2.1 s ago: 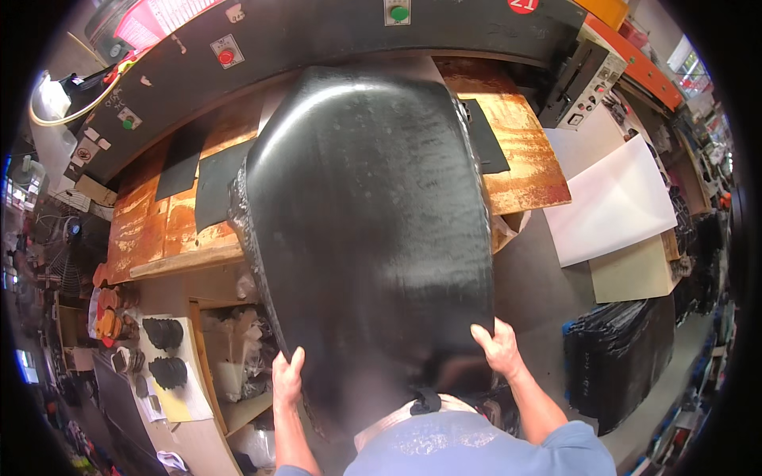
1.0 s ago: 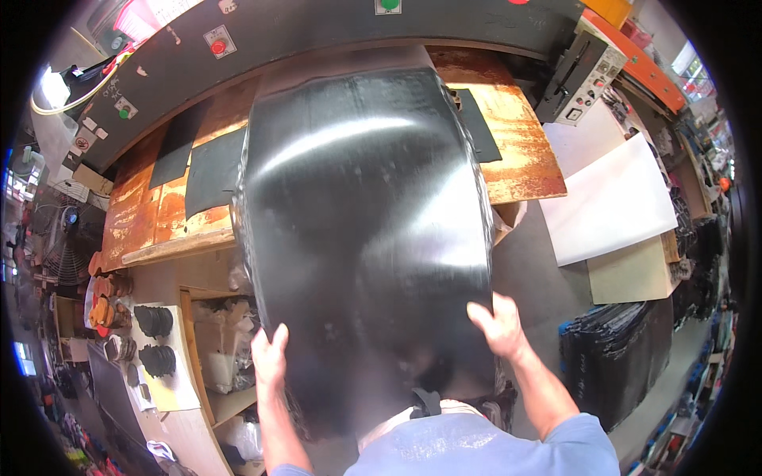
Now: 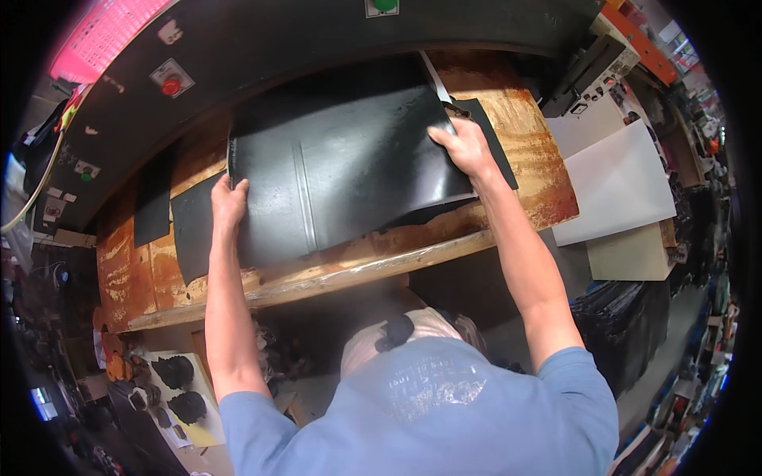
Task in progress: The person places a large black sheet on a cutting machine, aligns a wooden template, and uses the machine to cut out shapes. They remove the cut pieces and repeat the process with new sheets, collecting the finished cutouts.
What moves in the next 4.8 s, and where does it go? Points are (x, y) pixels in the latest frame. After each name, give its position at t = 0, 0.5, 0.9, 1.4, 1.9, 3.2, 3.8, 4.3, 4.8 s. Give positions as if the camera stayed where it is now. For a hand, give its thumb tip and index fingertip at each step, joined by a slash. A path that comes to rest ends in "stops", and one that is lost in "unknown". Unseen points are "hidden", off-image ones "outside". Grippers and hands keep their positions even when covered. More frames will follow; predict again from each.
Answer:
brown cutting die marked 245: (458, 112) (458, 112) (458, 112) (458, 112) hidden (278, 205) (294, 194) (288, 194) (286, 192)
left hand: (247, 180)/(246, 176) (265, 170)/(241, 154) (361, 230)/(351, 185) (362, 220)/(343, 175) (325, 196)/(322, 173) (236, 218)/(232, 197) (246, 223)/(245, 214) (257, 217)/(252, 231) (252, 216)/(251, 226)
right hand: (431, 132)/(431, 136) (428, 120)/(432, 126) (436, 103)/(437, 118) (479, 152)/(474, 121) (452, 144)/(465, 112) (286, 223)/(243, 183) (298, 242)/(284, 183) (286, 236)/(278, 183) (284, 234)/(276, 182)

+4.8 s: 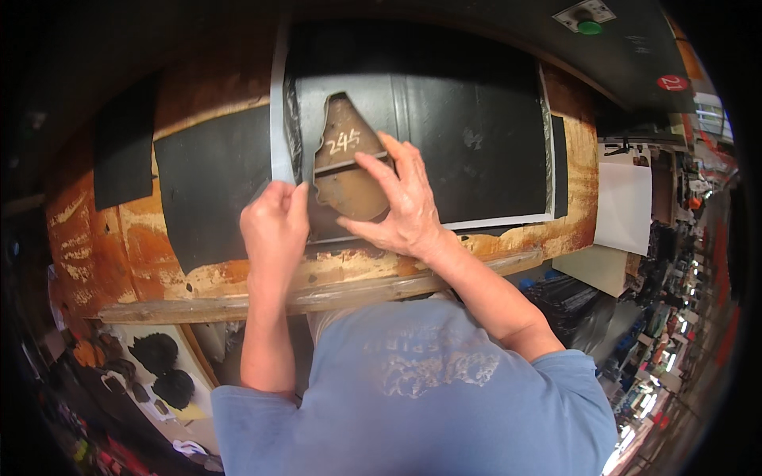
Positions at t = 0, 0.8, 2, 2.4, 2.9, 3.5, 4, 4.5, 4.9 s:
brown cutting die marked 245: (350, 158) (301, 154) (301, 154) (289, 216) (396, 203) (392, 209) (398, 239) (396, 243) (394, 246)
worn wooden sliding table: (345, 264) (372, 193) (360, 219) (343, 297) (343, 297) (343, 297) (363, 277) (397, 250) (393, 255)
left hand: (301, 186)/(294, 199) (350, 229)/(342, 236) (337, 238)/(331, 241) (261, 240)/(254, 211) (270, 242)/(266, 220) (308, 290)/(310, 279) (323, 274)/(322, 268) (328, 241)/(321, 240) (326, 241)/(319, 243)
right hand: (348, 219)/(360, 154) (601, 132)/(600, 136) (463, 207)/(461, 207) (287, 252)/(289, 207) (383, 241)/(389, 204) (387, 238)/(387, 207) (505, 191)/(509, 189) (457, 220)/(457, 219) (454, 224)/(455, 223)

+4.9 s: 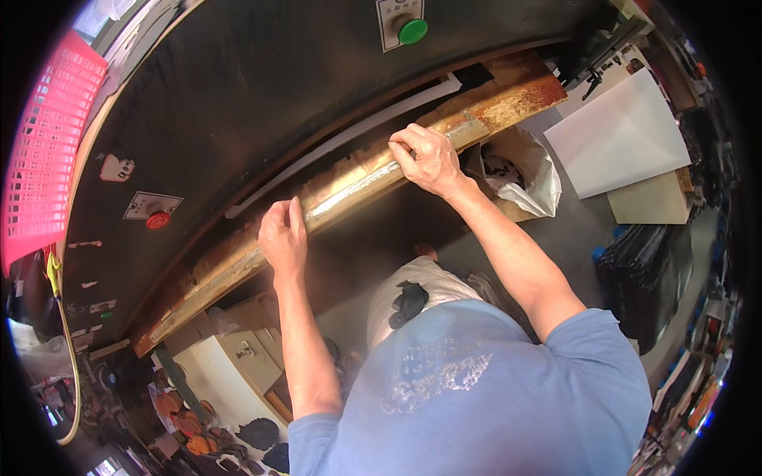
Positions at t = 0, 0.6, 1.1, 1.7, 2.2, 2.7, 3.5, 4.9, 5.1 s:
brown cutting die marked 245: (332, 169) (340, 180) (388, 149) (383, 155) (384, 154) (382, 158) (378, 164) (442, 222) (440, 225)
worn wooden sliding table: (339, 181) (368, 246) (368, 246) (368, 246) (370, 249) (372, 232) (378, 235) (412, 317) (412, 317)
left hand: (294, 200)/(292, 207) (307, 204)/(300, 187) (307, 214)/(297, 195) (306, 240)/(304, 223) (346, 266)/(347, 263) (334, 242)/(329, 246) (338, 248)/(331, 259) (338, 277)/(331, 265) (334, 276)/(329, 265)
right hand: (395, 143)/(397, 142) (341, 208)/(337, 156) (395, 191)/(390, 143) (393, 191)/(388, 136) (387, 167)/(392, 123) (426, 191)/(428, 191) (423, 205)/(425, 204) (454, 243)/(434, 197) (473, 222)/(423, 217)

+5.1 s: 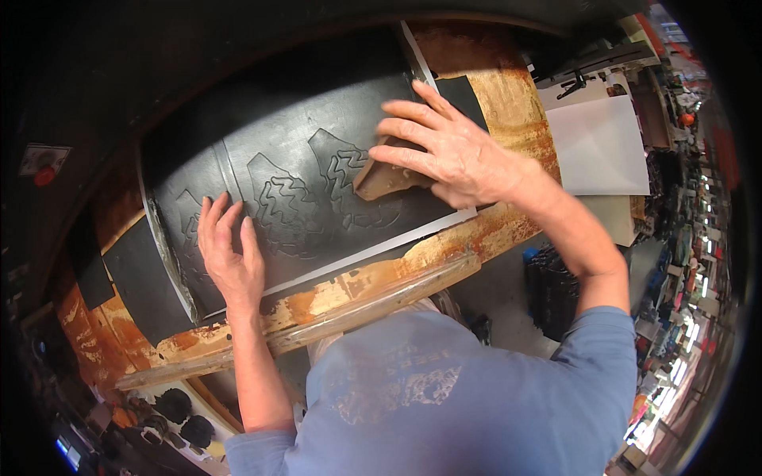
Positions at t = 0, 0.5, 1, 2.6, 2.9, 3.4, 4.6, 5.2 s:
brown cutting die marked 245: (399, 167) (395, 124) (389, 116) hidden hidden hidden (446, 128) (428, 149)
worn wooden sliding table: (339, 288) (339, 288) (339, 288) (359, 264) (362, 264) (355, 275) (256, 308) (256, 308)
right hand: (440, 174)/(379, 150) (371, 175)/(411, 98) (409, 161)/(386, 95) (438, 202)/(439, 202) (422, 218)/(424, 215) (426, 226)/(427, 224) (429, 144)/(448, 113) (181, 232)/(185, 191)

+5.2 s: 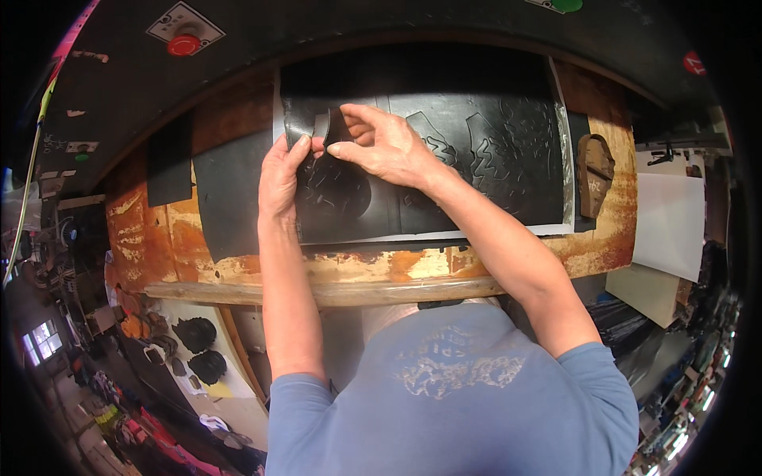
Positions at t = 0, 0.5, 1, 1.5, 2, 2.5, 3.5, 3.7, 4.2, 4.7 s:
black rubber sole cutouts: (333, 173) (396, 214) (431, 169) (431, 163) (471, 181) (490, 163) (522, 177) (550, 161) (533, 187) (505, 213)
left hand: (308, 134)/(313, 131) (291, 155)/(288, 141) (346, 147)/(344, 140) (376, 129)/(385, 124) (348, 141)/(336, 136) (433, 139)/(439, 142) (431, 151)/(414, 135) (456, 151)/(447, 137) (507, 185)/(504, 170) (503, 179)/(511, 172)
right hand: (335, 152)/(344, 112) (415, 205)/(415, 195) (423, 132)/(432, 103) (423, 134)/(433, 99) (467, 176)/(476, 153) (484, 132)/(494, 111) (529, 179)/(535, 156) (561, 155)/(565, 135) (544, 179)/(548, 156) (550, 217)/(534, 193)

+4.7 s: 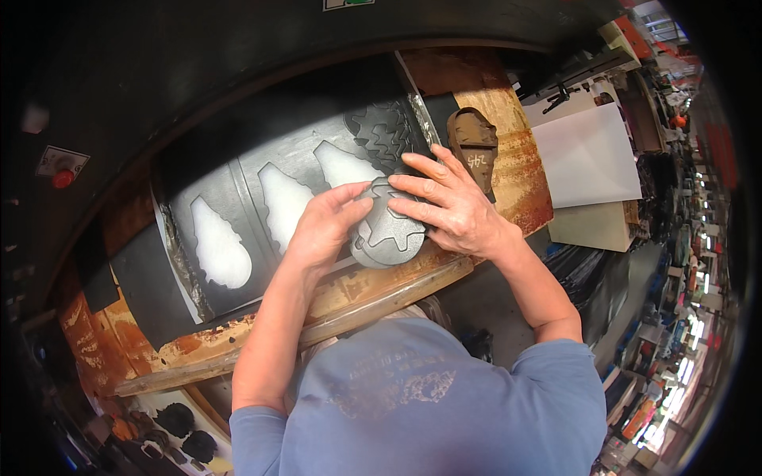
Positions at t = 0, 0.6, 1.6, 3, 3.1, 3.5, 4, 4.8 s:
black rubber sole cutouts: (388, 224) (382, 131) (393, 118) (358, 186) (352, 189) (342, 224) (295, 292) (172, 391)
left hand: (366, 196)/(376, 184) (341, 150)/(353, 154) (342, 140)/(365, 129) (338, 193)/(324, 165) (334, 199)/(321, 174) (311, 248)/(314, 220) (269, 296)/(262, 271) (179, 405)/(173, 401)
right hand: (431, 213)/(398, 199) (390, 132)/(394, 111) (377, 147)/(399, 102) (367, 205)/(375, 157) (368, 203)/(367, 172) (371, 214)/(354, 203) (319, 255)/(280, 250) (187, 306)/(176, 292)

